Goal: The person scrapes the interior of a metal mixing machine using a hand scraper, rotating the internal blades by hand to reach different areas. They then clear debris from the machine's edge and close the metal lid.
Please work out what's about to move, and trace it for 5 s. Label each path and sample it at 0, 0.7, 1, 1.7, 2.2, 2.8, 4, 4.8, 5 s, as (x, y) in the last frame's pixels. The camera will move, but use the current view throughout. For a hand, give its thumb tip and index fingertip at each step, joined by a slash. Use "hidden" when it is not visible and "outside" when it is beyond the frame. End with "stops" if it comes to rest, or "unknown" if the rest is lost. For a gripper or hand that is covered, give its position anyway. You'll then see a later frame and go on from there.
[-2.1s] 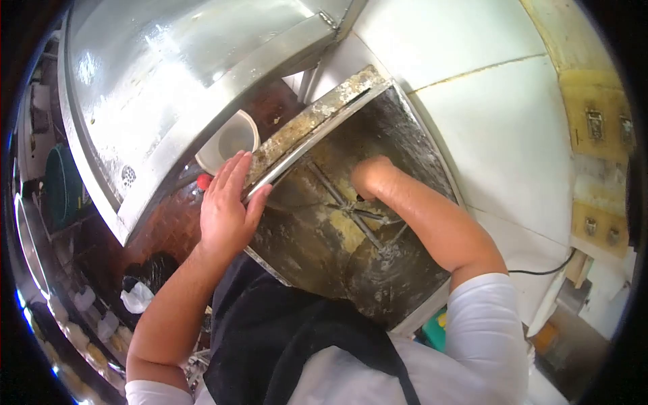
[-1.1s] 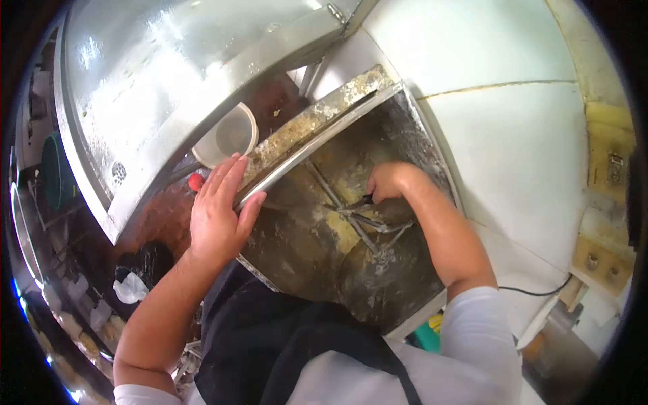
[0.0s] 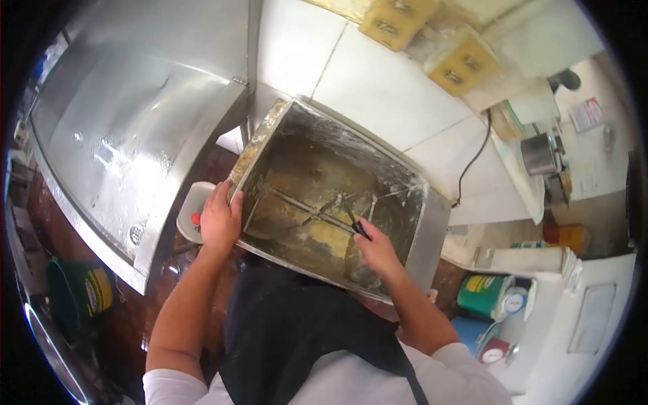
metal hand scraper with black and red handle: (355, 223) (338, 214) (349, 218) (401, 221) (393, 208) (294, 258) (363, 250) (354, 247) (355, 246)
left hand: (239, 194)/(227, 181) (238, 193)/(225, 179) (239, 193)/(226, 179) (239, 193)/(226, 179) (239, 194)/(226, 179) (308, 264)/(310, 262) (226, 221)/(229, 196) stops
right hand: (356, 235)/(360, 217) (339, 223)/(345, 209) (350, 229)/(354, 212) (402, 233)/(402, 230) (398, 225)/(400, 219) (302, 294)/(312, 261) (369, 254)/(372, 254) (359, 253)/(361, 251) (360, 253)/(364, 252)

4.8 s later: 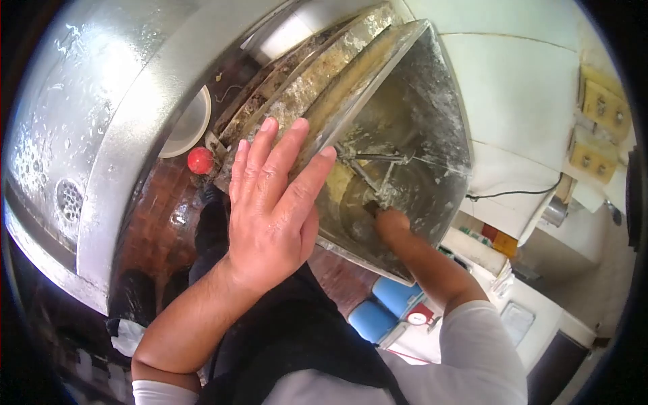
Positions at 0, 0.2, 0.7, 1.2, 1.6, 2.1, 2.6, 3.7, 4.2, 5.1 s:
metal hand scraper with black and red handle: (375, 209) (373, 206) (368, 198) (376, 209) (369, 216) (368, 210) (381, 208) (409, 236) (427, 203) (415, 156)
left hand: (296, 191)/(325, 150) (297, 191)/(326, 150) (291, 192)/(320, 151) (290, 189)/(319, 147) (292, 193)/(325, 148) (285, 191)/(317, 146) (290, 193)/(321, 143) (304, 188)/(330, 143) (352, 175)/(377, 113) (337, 162)/(359, 99)
right hand: (381, 219)/(380, 215) (379, 216)/(379, 215) (368, 208)/(373, 204) (382, 217)/(383, 216) (379, 224)/(380, 223) (376, 218)/(379, 217) (391, 220)/(394, 218) (408, 239)/(400, 238) (428, 217)/(423, 213) (422, 166)/(420, 168)

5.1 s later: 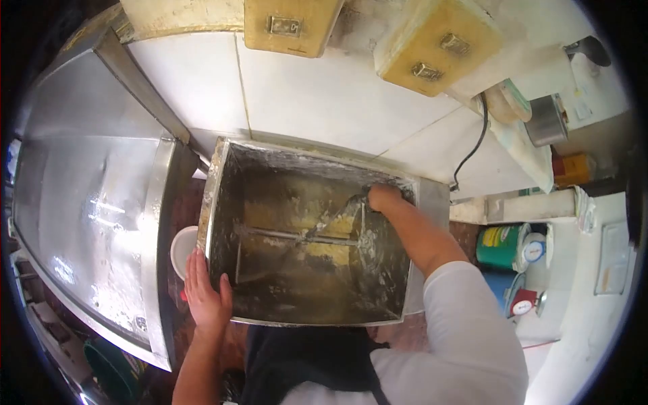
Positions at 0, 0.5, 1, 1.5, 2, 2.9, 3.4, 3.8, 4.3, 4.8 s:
metal hand scraper with black and red handle: (364, 196) (370, 198) (374, 195) (370, 200) (363, 234) (304, 248) (263, 250) (261, 244) (284, 272) (308, 304)
left hand: (220, 278)/(198, 250) (219, 276)/(197, 250) (219, 276)/(197, 249) (218, 276)/(196, 250) (218, 275)/(196, 248) (222, 274)/(200, 250) (223, 273)/(200, 249) (223, 273)/(200, 248) (223, 273)/(201, 249) (280, 322)/(270, 296)
right hand: (376, 201)/(378, 202) (375, 195)/(379, 196) (378, 200)/(385, 201) (373, 202)/(384, 203) (361, 240)/(359, 246) (309, 262)/(314, 256) (273, 257)/(277, 250) (275, 250)/(265, 239) (298, 277)/(295, 264) (312, 322)/(320, 294)

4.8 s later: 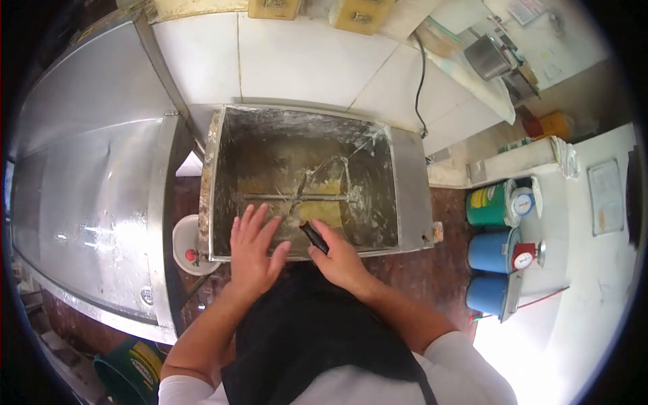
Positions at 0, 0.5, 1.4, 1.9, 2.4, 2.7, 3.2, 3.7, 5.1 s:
metal hand scraper with black and red handle: (307, 229) (324, 208) (346, 206) (268, 235) (221, 247) (215, 246) (224, 240) (338, 176) (315, 203)
left hand: (282, 242)/(271, 214) (230, 220)/(207, 197) (235, 224)/(217, 201) (283, 232)/(295, 237) (238, 245)/(250, 245) (229, 242)/(245, 241) (238, 236)/(256, 236) (354, 176)/(355, 177) (215, 199)/(205, 195)
right hand: (313, 246)/(316, 218) (314, 218)/(311, 217) (343, 219)/(347, 203) (415, 225)/(418, 214) (433, 228)/(434, 226) (435, 231)/(439, 229) (437, 233)/(439, 220) (363, 192)/(353, 161) (322, 210)/(329, 212)

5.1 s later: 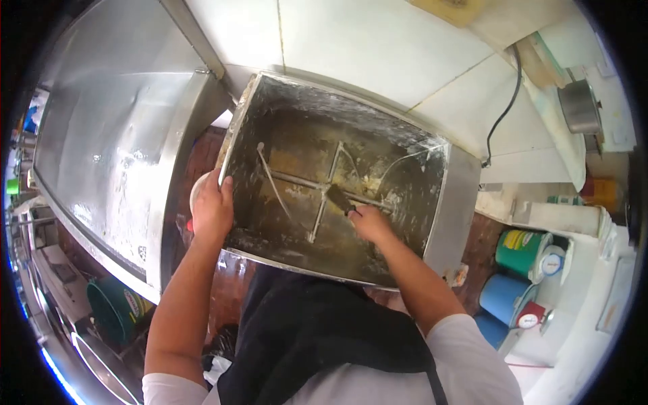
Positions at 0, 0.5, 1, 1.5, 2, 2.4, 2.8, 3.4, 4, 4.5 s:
metal hand scraper with black and red handle: (343, 202) (340, 193) (342, 213) (335, 191) (326, 198) (325, 198) (316, 173) (321, 234) (316, 248) (319, 242)
right hand: (348, 213)/(356, 217) (352, 197)/(360, 196) (352, 220)/(358, 214) (351, 189)/(352, 187) (342, 204)/(336, 184) (339, 203)/(335, 196) (330, 183)/(323, 172) (318, 241)/(317, 236) (307, 237)/(309, 245) (319, 238)/(321, 243)

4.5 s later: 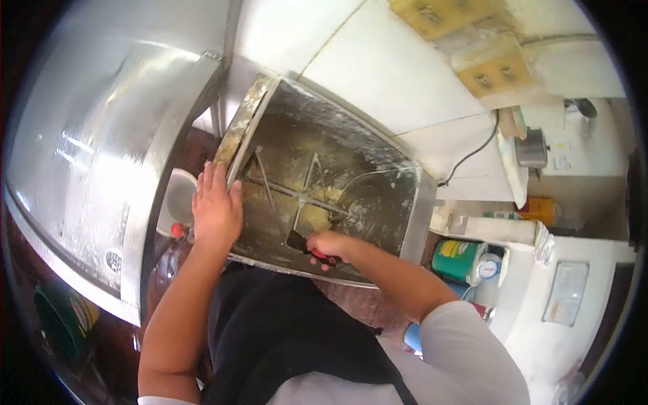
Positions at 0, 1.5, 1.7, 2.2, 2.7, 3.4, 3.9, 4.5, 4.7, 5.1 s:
metal hand scraper with black and red handle: (308, 248) hidden hidden hidden (359, 236) (370, 222) (353, 229) (372, 190) (364, 195) (347, 205)
left hand: (236, 184)/(217, 162) (251, 134)/(237, 122) (252, 135)/(238, 124) (252, 135)/(238, 122) (250, 135)/(236, 123) (249, 135)/(236, 127) (252, 135)/(239, 124) (251, 139)/(239, 128) stops
right hand: (309, 244)/(308, 249) (370, 218)/(370, 216) (367, 220)/(366, 218) (369, 233)/(369, 230) (371, 232)/(359, 236) (373, 222)/(363, 221) (367, 238)/(364, 232) (368, 185)/(369, 182) (352, 188)/(351, 185) (349, 196)/(344, 194)

